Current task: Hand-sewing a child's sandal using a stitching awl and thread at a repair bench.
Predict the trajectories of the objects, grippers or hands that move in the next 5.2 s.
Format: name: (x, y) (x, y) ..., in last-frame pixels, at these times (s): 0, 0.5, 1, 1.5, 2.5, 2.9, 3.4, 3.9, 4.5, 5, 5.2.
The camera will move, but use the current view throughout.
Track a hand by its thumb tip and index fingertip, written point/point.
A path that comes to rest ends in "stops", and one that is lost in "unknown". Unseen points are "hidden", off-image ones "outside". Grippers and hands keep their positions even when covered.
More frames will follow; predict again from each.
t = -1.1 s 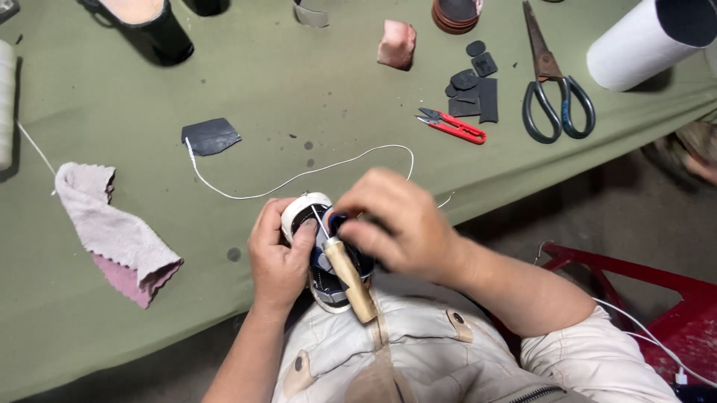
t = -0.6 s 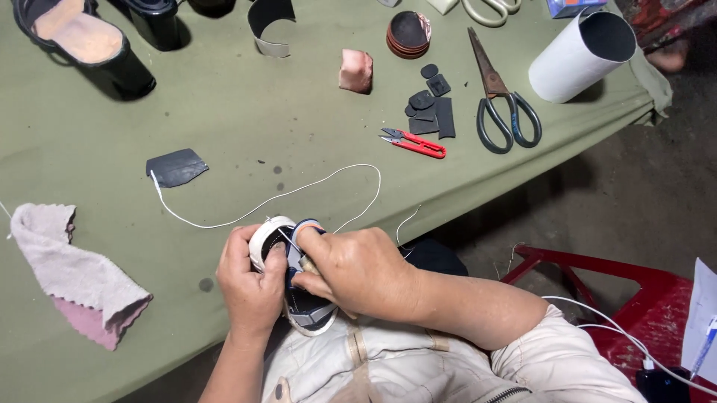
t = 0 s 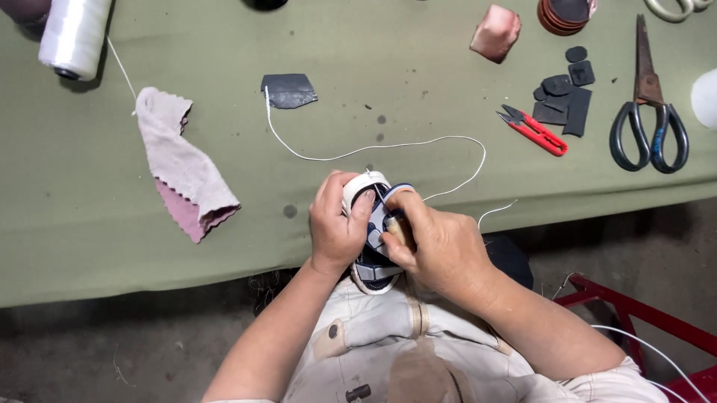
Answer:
wooden-handled stitching awl: (393, 222) (386, 230) (416, 245) (385, 223) (378, 214) (375, 211) (387, 225) stops
left hand: (368, 188)/(362, 180) (359, 192)/(354, 185) (344, 185)/(339, 179) (354, 187)/(346, 179) (358, 186)/(348, 183) (359, 190)/(350, 184) (337, 162)/(347, 143) (343, 164)/(340, 169) (349, 158)/(348, 160) (362, 170)/(344, 174) (340, 171)/(331, 176)
right hand: (388, 238)/(396, 207) (381, 244)/(388, 230) (414, 269)/(416, 236) (387, 246)/(379, 217) (380, 238)/(374, 212) (374, 229)/(370, 203) (381, 248)/(382, 203) (385, 249)/(397, 210) (384, 249)/(392, 216) stops

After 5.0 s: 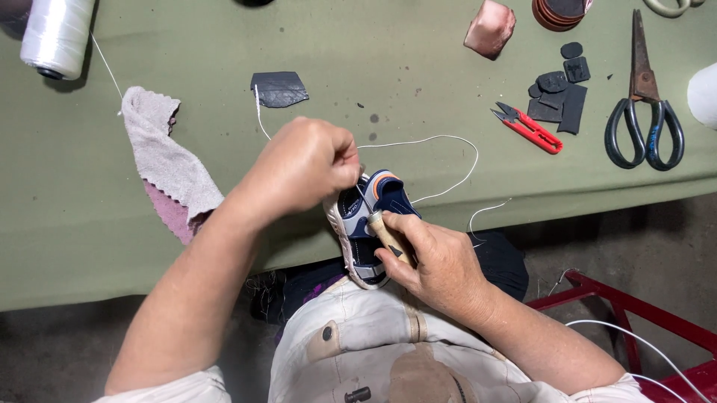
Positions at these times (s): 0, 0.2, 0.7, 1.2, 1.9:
left hand: (359, 172)/(340, 175) (337, 173)/(327, 178) (332, 161)/(323, 168) (347, 144)/(342, 147) (316, 168)/(311, 163)

